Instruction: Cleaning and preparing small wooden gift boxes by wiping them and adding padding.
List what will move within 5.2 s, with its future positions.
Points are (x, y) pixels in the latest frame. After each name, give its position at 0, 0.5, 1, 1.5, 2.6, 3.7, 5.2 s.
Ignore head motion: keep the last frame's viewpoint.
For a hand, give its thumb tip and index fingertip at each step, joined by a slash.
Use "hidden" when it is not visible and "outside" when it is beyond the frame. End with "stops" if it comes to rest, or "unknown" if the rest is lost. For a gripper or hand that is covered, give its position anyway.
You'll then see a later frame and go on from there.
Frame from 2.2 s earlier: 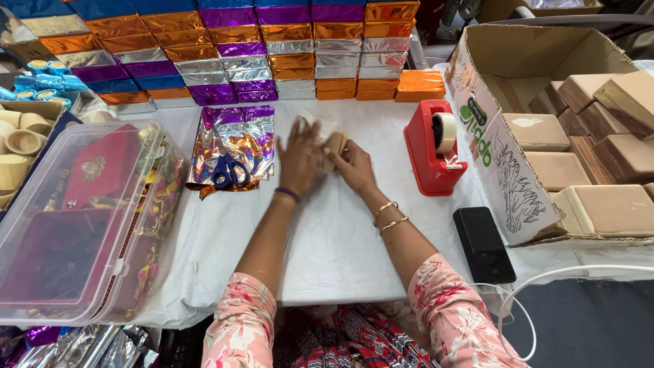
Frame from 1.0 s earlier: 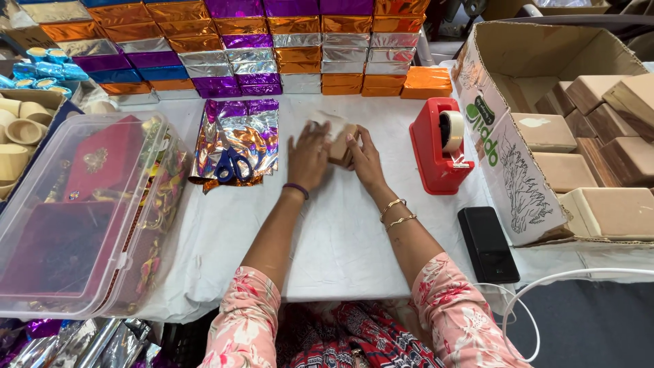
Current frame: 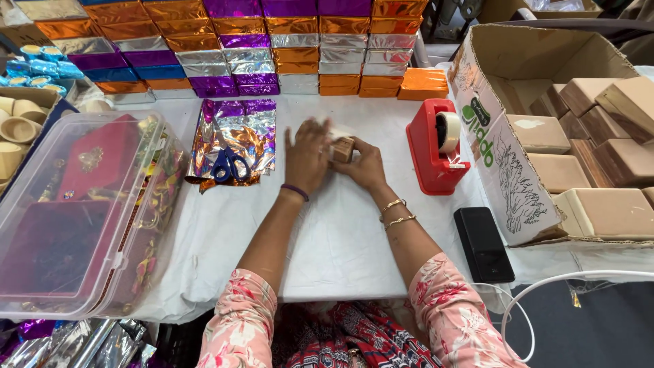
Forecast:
small wooden box: (337, 149) (328, 142) (326, 142) (326, 144) (339, 149) stops
white wiping cloth: (332, 132) (344, 135) (347, 136) (347, 136) (331, 131) (326, 130) (320, 128)
left hand: (331, 142)/(333, 119) (342, 148)/(343, 128) (339, 148)/(342, 129) (339, 149)/(342, 129) (330, 146)/(330, 126) (329, 141)/(327, 123) (326, 140)/(325, 123)

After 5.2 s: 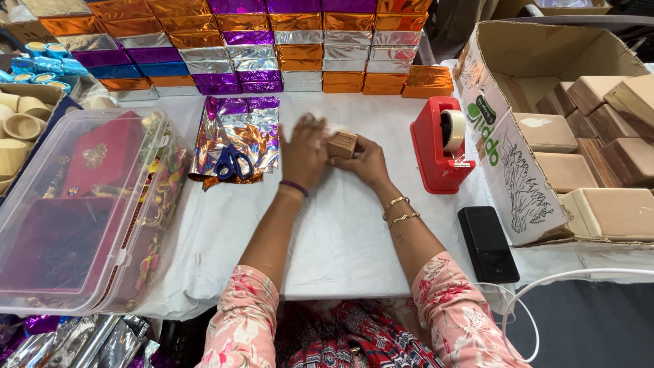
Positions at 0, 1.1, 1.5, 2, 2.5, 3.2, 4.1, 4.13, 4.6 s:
small wooden box: (338, 145) (333, 144) (339, 148) (334, 146) (318, 140) (336, 145) (342, 146) (343, 151) (344, 144)
white wiping cloth: (323, 126) (308, 131) (333, 130) (338, 134) (356, 140) (318, 123) (329, 124) stops
left hand: (329, 138)/(328, 121) (312, 136)/(311, 117) (331, 142)/(333, 124) (335, 146)/(338, 127) (353, 155)/(359, 135) (320, 138)/(321, 121) (320, 135)/(321, 113) (325, 138)/(326, 115) (329, 138)/(328, 117)

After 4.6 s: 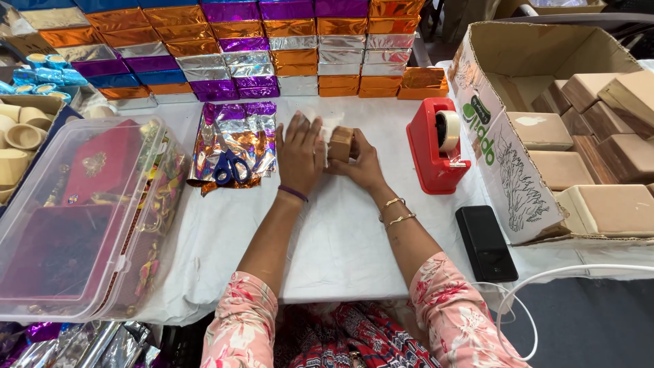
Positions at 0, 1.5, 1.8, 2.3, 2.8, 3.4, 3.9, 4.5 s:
small wooden box: (339, 145) (330, 149) (327, 148) (332, 152) (336, 150) (324, 148) (328, 149) (331, 150)
white wiping cloth: (324, 127) (342, 134) (299, 130) (330, 133) (331, 134) (286, 138) (317, 142) (319, 142)
left hand: (325, 139)/(323, 119) (346, 149)/(338, 126) (302, 143)/(305, 113) (337, 144)/(332, 122) (335, 147)/(333, 123) (278, 124)/(274, 101) (309, 129)/(310, 130) (332, 137)/(312, 110)
right hand: (331, 163)/(342, 137) (334, 169)/(339, 153) (326, 169)/(332, 145) (334, 162)/(337, 148) (328, 169)/(332, 151) stops

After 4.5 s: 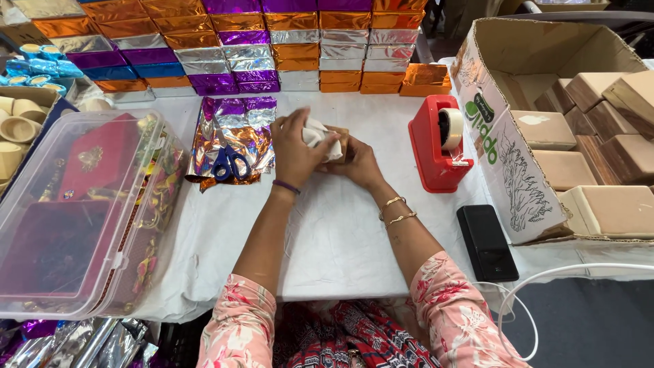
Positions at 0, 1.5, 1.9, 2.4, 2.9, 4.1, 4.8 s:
small wooden box: (332, 146) (334, 147) (327, 147) (331, 145) (324, 146) (315, 154) (303, 155)
white wiping cloth: (320, 138) (338, 147) (344, 150) (336, 150) (297, 144) (339, 156) (336, 152)
left hand: (333, 133)/(313, 106) (337, 139)/(333, 125) (342, 143)/(339, 129) (333, 141)/(330, 125) (299, 132)/(306, 142) (339, 147)/(334, 140) (345, 151)/(337, 142)
right hand: (326, 168)/(330, 143) (332, 169)/(333, 142) (331, 168)/(333, 140) (327, 171)/(331, 147) (322, 173)/(329, 142) (329, 170)/(334, 154) (330, 171)/(333, 157)

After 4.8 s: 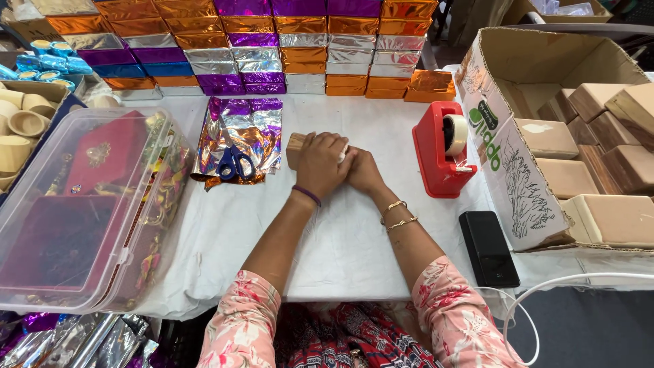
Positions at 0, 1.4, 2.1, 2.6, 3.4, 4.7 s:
small wooden box: (309, 153) (325, 155) (328, 156) (325, 156) (309, 152) (321, 145)
white wiping cloth: (342, 151) (306, 136) (315, 140) (307, 138) (340, 149) (294, 135)
left hand: (351, 150)/(343, 141) (317, 130)/(312, 133) (324, 134)/(317, 135) (317, 132)/(314, 132) (346, 146)/(341, 137) (290, 123)/(293, 124)
right hand: (335, 170)/(338, 156) (328, 177)/(333, 154) (328, 176)/(333, 155) (326, 177)/(331, 155) (334, 171)/(339, 153) (338, 154)/(342, 132)

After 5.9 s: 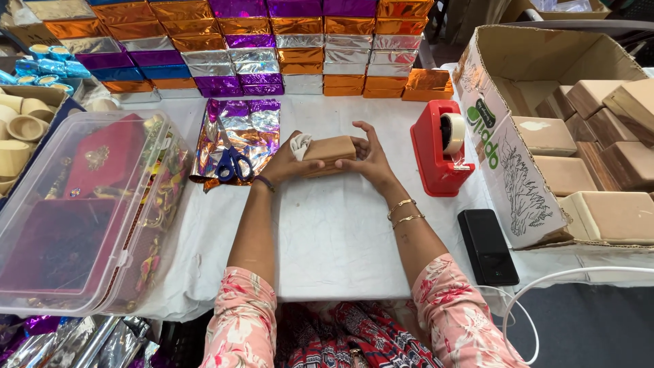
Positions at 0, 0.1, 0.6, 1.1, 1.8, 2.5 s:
white wiping cloth: (299, 145) (301, 145) (303, 145) (276, 132) (292, 124) (338, 133)
left hand: (325, 166)/(312, 143) (327, 161)/(312, 144) (320, 151)/(309, 143) (283, 121)/(281, 143) (291, 127)/(290, 112) (337, 146)/(338, 136)
right hand: (335, 170)/(353, 123) (336, 167)/(354, 123) (337, 172)/(353, 127) (329, 191)/(334, 136) (322, 172)/(338, 138) (345, 152)/(343, 132)

